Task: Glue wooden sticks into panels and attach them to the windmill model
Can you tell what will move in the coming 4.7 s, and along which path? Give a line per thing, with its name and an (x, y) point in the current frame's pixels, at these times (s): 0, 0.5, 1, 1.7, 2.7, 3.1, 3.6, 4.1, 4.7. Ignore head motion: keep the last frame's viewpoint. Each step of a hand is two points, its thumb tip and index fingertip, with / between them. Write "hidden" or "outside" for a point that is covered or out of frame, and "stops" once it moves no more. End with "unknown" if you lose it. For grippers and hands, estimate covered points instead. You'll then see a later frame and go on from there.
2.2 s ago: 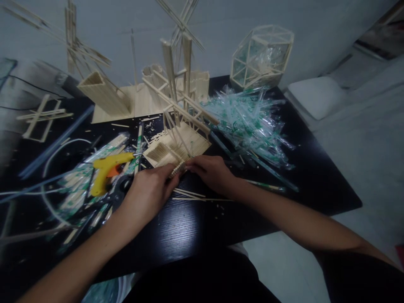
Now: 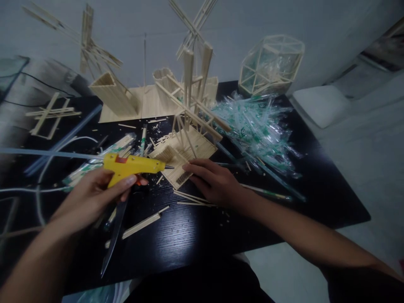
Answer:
yellow hot glue gun: (131, 166) (150, 169) (157, 174) (162, 173) hidden hidden (154, 173) (148, 174) (124, 170)
short wooden stick: (182, 157) (183, 159) (193, 175) (192, 173) (191, 173) (191, 173) (192, 173) (191, 172) (184, 161)
left hand: (138, 180)/(134, 190) (156, 178)/(154, 182) (163, 179)/(156, 194) (168, 176)/(160, 195) unknown
right hand: (194, 178)/(183, 169) (196, 178)/(186, 172) (209, 184)/(194, 179) (210, 185)/(193, 175) (206, 182)/(193, 176) (205, 180)/(193, 176) (203, 180)/(194, 177) (204, 180)/(193, 178) (199, 179)/(189, 172)

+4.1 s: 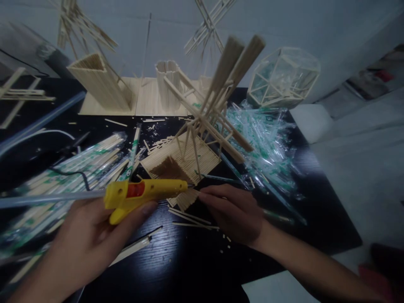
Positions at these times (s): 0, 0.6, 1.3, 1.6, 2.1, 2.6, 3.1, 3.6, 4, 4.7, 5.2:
yellow hot glue gun: (141, 193) (108, 185) (116, 195) (120, 200) (146, 190) (150, 191) (155, 189) (158, 190) (158, 189) (158, 188) (158, 192)
short wooden stick: (194, 190) (187, 176) (191, 176) (191, 180) (192, 181) (192, 181) hidden hidden hidden hidden hidden
left hand: (150, 206)/(152, 202) (127, 192)/(127, 196) unknown
right hand: (209, 202)/(198, 199) (203, 199)/(193, 192) (206, 194)/(200, 183) (197, 194)/(197, 185) (196, 191)/(193, 186) (194, 190)/(190, 187) (171, 206)/(183, 184) (176, 198)/(183, 187) stops

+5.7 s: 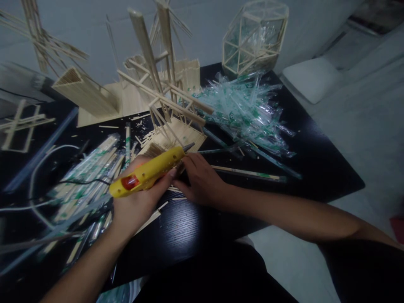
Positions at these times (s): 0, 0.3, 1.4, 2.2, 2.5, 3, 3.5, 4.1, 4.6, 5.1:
yellow hot glue gun: (148, 173) (148, 173) (149, 168) (151, 166) (148, 168) (65, 164) (81, 167) (89, 164) (89, 163) (77, 166)
left hand: (174, 169)/(160, 169) (174, 169)/(159, 170) (172, 169)/(161, 168) (172, 168)/(163, 166) (170, 168)/(157, 167) (104, 159)/(102, 164) (96, 164)/(115, 175) (99, 163)/(117, 175) (99, 162)/(118, 175) (92, 168)/(101, 182)
right hand: (171, 179)/(174, 168) (171, 179)/(174, 167) (171, 182)/(179, 168) (171, 178)/(180, 170) (171, 179)/(179, 169) (190, 169)/(188, 150) (187, 167)/(183, 146) (154, 171)/(158, 139) (157, 166)/(156, 141) (202, 162)/(192, 165)

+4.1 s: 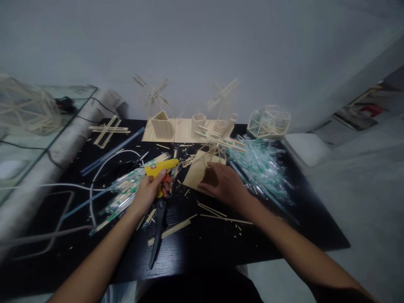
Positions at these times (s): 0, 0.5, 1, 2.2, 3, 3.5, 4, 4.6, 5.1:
yellow hot glue gun: (161, 170) (161, 169) (154, 169) (135, 178) (133, 181) (139, 183) (141, 183) (137, 179) (129, 168)
long wooden stick: (226, 219) (226, 219) (226, 219) (226, 219) (226, 219) (226, 219) (226, 219) (226, 219) (218, 205)
short wooden stick: (213, 209) (213, 209) (213, 209) (210, 209) (235, 192) (250, 181) hidden hidden hidden
left hand: (169, 171)/(171, 183) (171, 171)/(171, 183) (164, 173)/(158, 184) (142, 178)/(134, 196) (137, 184)/(130, 204) (141, 187)/(133, 205) (143, 188)/(134, 205) (142, 184)/(131, 200) (131, 172)/(124, 190)
right hand: (197, 186)/(205, 166) (198, 184)/(202, 167) (239, 189)/(234, 189) (221, 213)/(220, 213) (227, 208)/(224, 214) (252, 182)/(250, 184) (235, 203)/(235, 205) (230, 213)/(225, 218) (230, 207)/(225, 209)

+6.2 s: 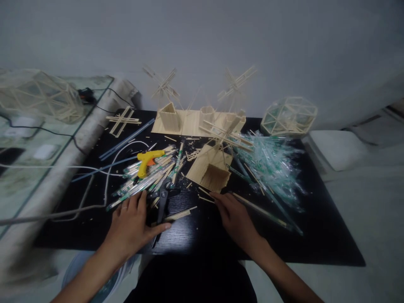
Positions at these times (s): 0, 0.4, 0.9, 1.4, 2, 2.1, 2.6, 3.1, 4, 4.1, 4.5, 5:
black cutting shears: (162, 207) (158, 201) (170, 205) (185, 206) (192, 208) (192, 208) (194, 207) (194, 206) (193, 211) (192, 211) (187, 210) (196, 208)
long wooden stick: (208, 194) (211, 194) (206, 194) hidden hidden hidden hidden hidden hidden hidden (207, 198) (213, 206)
left hand: (168, 221)/(145, 192) (153, 214)/(143, 194) (166, 213)/(165, 202) (177, 215)/(178, 212) (188, 217)/(184, 212) (189, 217)/(184, 210) (192, 215)/(187, 205) (191, 217)/(186, 206) (194, 215)/(187, 216) (194, 215)/(186, 217) (190, 213)/(184, 220) (193, 217)/(183, 207)
right hand: (218, 202)/(209, 195) (219, 202)/(211, 197) (216, 204)/(205, 192) (219, 208)/(206, 195) (212, 200)/(208, 202) (212, 200)/(208, 203) (210, 201)/(208, 208) (210, 200)/(209, 208) (209, 199)/(209, 207) (209, 199)/(209, 207) (210, 197)/(207, 205) (211, 199)/(211, 212)

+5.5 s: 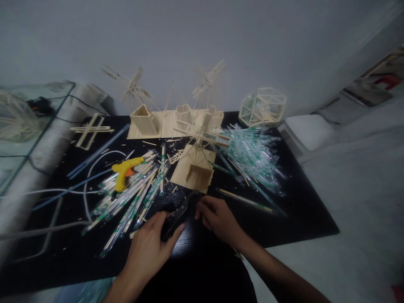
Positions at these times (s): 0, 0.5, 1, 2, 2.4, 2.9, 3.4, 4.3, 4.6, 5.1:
black cutting shears: (180, 214) (179, 218) (167, 210) (124, 192) (120, 186) (119, 189) (124, 191) (126, 190) (127, 190) (135, 188)
long wooden stick: (206, 216) (215, 225) (217, 230) (171, 229) (171, 229) (171, 229) (171, 229) (171, 229) (171, 229) (177, 225)
short wooden stick: hidden hidden (200, 202) (195, 204) (199, 212) (199, 221) (212, 218) (206, 213) (204, 201) (202, 201)
left hand: (181, 224)/(172, 220) (181, 223)/(175, 227) (181, 224)/(184, 230) (142, 212)/(141, 206) (140, 211)/(140, 205) (138, 213)/(136, 209) (140, 213)/(141, 208) (141, 214)/(141, 208) (143, 212)/(143, 207) (151, 209)/(149, 204)
right hand: (195, 202)/(198, 216) (195, 202)/(196, 214) (228, 190)/(230, 192) (205, 208)/(195, 206) (196, 213)/(193, 212) (196, 223)/(192, 206) (208, 216)/(208, 221) (200, 215)/(201, 213) (203, 207)/(203, 203) (192, 232)/(190, 228)

